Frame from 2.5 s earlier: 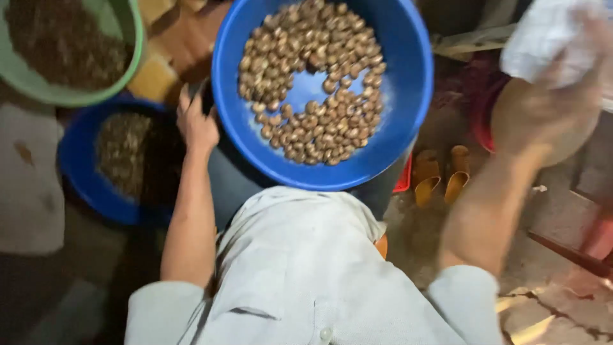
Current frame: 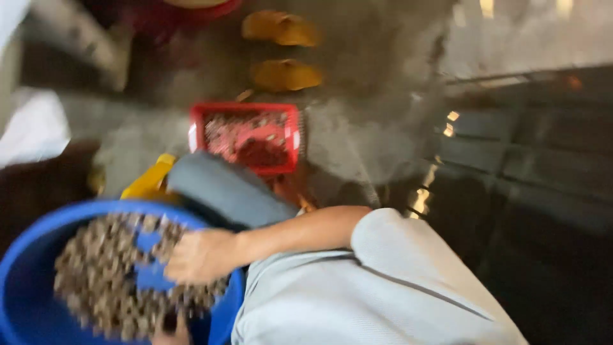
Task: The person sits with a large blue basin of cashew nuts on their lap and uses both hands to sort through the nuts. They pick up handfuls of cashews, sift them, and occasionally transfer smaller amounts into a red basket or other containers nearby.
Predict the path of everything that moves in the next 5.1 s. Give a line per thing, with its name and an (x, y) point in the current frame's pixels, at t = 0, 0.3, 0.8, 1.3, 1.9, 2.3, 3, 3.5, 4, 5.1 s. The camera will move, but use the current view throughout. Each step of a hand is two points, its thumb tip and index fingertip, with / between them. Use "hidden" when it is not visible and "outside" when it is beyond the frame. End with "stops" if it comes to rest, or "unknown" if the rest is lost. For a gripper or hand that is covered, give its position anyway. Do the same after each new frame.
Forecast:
large blue basin of cashews: (120, 283) (106, 233) (101, 219) (85, 218) (78, 212) (79, 213) (89, 201) stops
handful of cashew nuts: hidden hidden hidden hidden hidden hidden (68, 224) (101, 207) hidden hidden
left hand: (182, 306)/(174, 306) (109, 319)/(101, 316) (89, 314)/(51, 328) (97, 307)/(66, 314) (102, 297)/(70, 301) (99, 298)/(71, 300) (124, 254)/(92, 256) (121, 260)/(118, 251) (128, 239)/(123, 229) (63, 297)/(86, 286)
right hand: (177, 274)/(178, 270) (168, 247)/(162, 240) (161, 265)/(126, 267) (139, 276)/(124, 277) (125, 265)/(112, 265) (106, 241)/(105, 235) (44, 214)/(51, 221) (57, 200)/(70, 197) (103, 245)/(93, 242) (87, 249)/(89, 231)

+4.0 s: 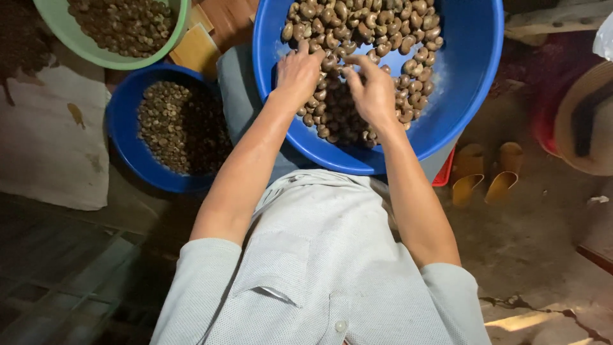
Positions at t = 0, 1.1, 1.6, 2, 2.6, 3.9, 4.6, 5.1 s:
left hand: (309, 69)/(316, 61) (308, 45)/(309, 62) (302, 75)/(302, 69) (302, 36)/(317, 21) (315, 59)/(316, 59) (336, 71)/(339, 61) (314, 56)/(315, 37) (331, 73)/(337, 62)
right hand: (347, 71)/(345, 58) (340, 54)/(344, 47) (421, 31)/(402, 42) (325, 63)/(332, 58) (400, 34)/(395, 47) (364, 82)/(365, 62) (361, 92)/(366, 80) (361, 92)/(365, 80)

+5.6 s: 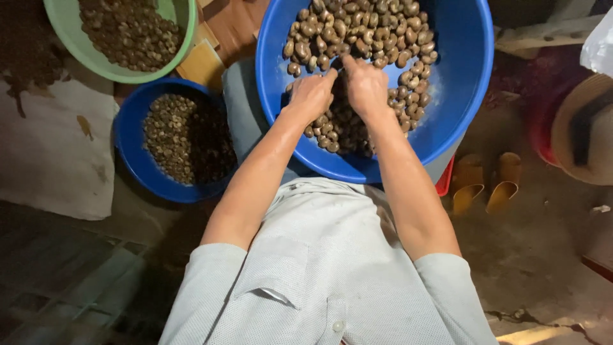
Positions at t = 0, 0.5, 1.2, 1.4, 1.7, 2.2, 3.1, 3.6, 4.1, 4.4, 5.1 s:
handful of cashew nuts: hidden (384, 73) (396, 75) (395, 78) (394, 79) (396, 82) hidden hidden (307, 79) (307, 81) (341, 123)
left hand: (327, 94)/(326, 79) (292, 26)/(313, 29) (324, 79)/(319, 64) (334, 65)/(332, 64) (318, 34)/(325, 36) (324, 70)/(322, 69) (312, 70)/(306, 65) (321, 58)/(323, 57) (309, 56)/(315, 60) (307, 57)/(314, 66) (357, 83)/(352, 78)
right hand: (350, 73)/(348, 59) (386, 52)/(382, 35) (408, 45)/(398, 48) (402, 49)/(397, 48) (401, 49)/(393, 56) (403, 53)/(398, 48) (364, 88)/(370, 78) (357, 75)/(363, 72) (310, 69)/(316, 68) (310, 73)/(313, 76) (349, 93)/(336, 102)

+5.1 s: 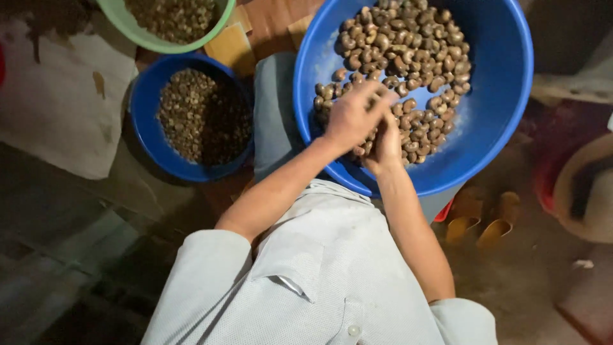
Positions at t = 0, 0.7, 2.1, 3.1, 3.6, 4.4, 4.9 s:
handful of cashew nuts: (370, 134) (394, 133) hidden hidden hidden hidden hidden
left hand: (393, 98)/(388, 93) (377, 105)/(389, 93) (354, 68)/(345, 78) (354, 71)/(344, 73) (328, 34)/(335, 37) (342, 73)/(340, 79) (359, 70)/(363, 54)
right hand: (383, 107)/(367, 113) (424, 111)/(403, 114) (474, 203)/(466, 199) (348, 106)/(362, 78) (315, 108)/(323, 78) (351, 108)/(362, 91) (367, 122)/(381, 93)

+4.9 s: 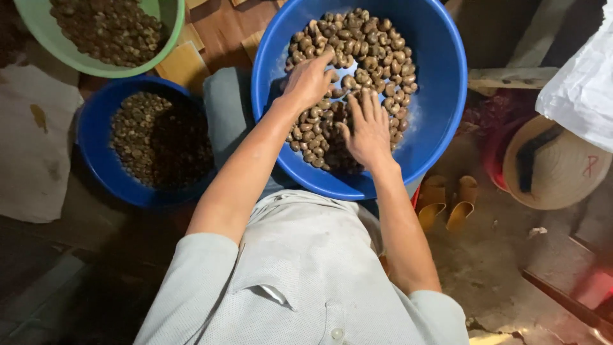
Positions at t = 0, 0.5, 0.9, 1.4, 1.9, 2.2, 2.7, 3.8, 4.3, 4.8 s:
handful of cashew nuts: hidden hidden (333, 76) (327, 74) (319, 72) (320, 65) (309, 57) (325, 53) (322, 51) (347, 98)
left hand: (330, 74)/(332, 59) (333, 78)/(325, 71) (343, 64)/(346, 67) (353, 88)/(350, 75) (325, 49)/(337, 48) (321, 47)/(326, 54) (314, 61)/(306, 47) (333, 49)/(329, 48) (335, 50)/(333, 48) (368, 87)/(363, 84)
right hand: (342, 124)/(353, 95) (368, 96)/(368, 83) (360, 98)/(366, 90) (417, 96)/(410, 99) (374, 87)/(381, 80) (368, 83)/(378, 87) (366, 78)/(371, 74) (358, 56)/(362, 58) (352, 77)/(348, 77) (351, 79)/(342, 87)

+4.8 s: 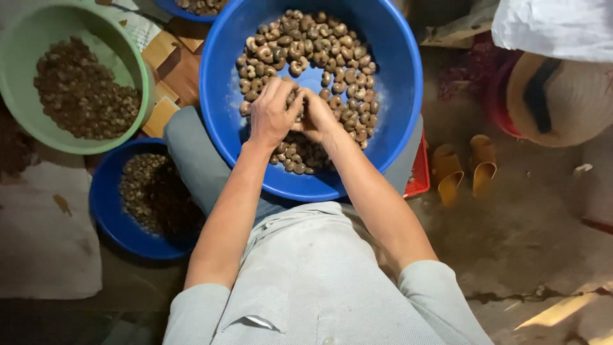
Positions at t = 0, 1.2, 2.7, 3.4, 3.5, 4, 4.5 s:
handful of cashew nuts: (295, 105) (450, 149) hidden hidden hidden hidden hidden
left hand: (304, 90)/(299, 89) (323, 141)/(320, 114) (262, 82)/(265, 73) (262, 89)/(263, 82) (261, 90)/(262, 81) (239, 75)/(248, 67) (242, 69)/(245, 58)
right hand: (296, 86)/(292, 96) (470, 135)/(456, 130) (331, 134)/(341, 106) (302, 72)/(292, 54) stops

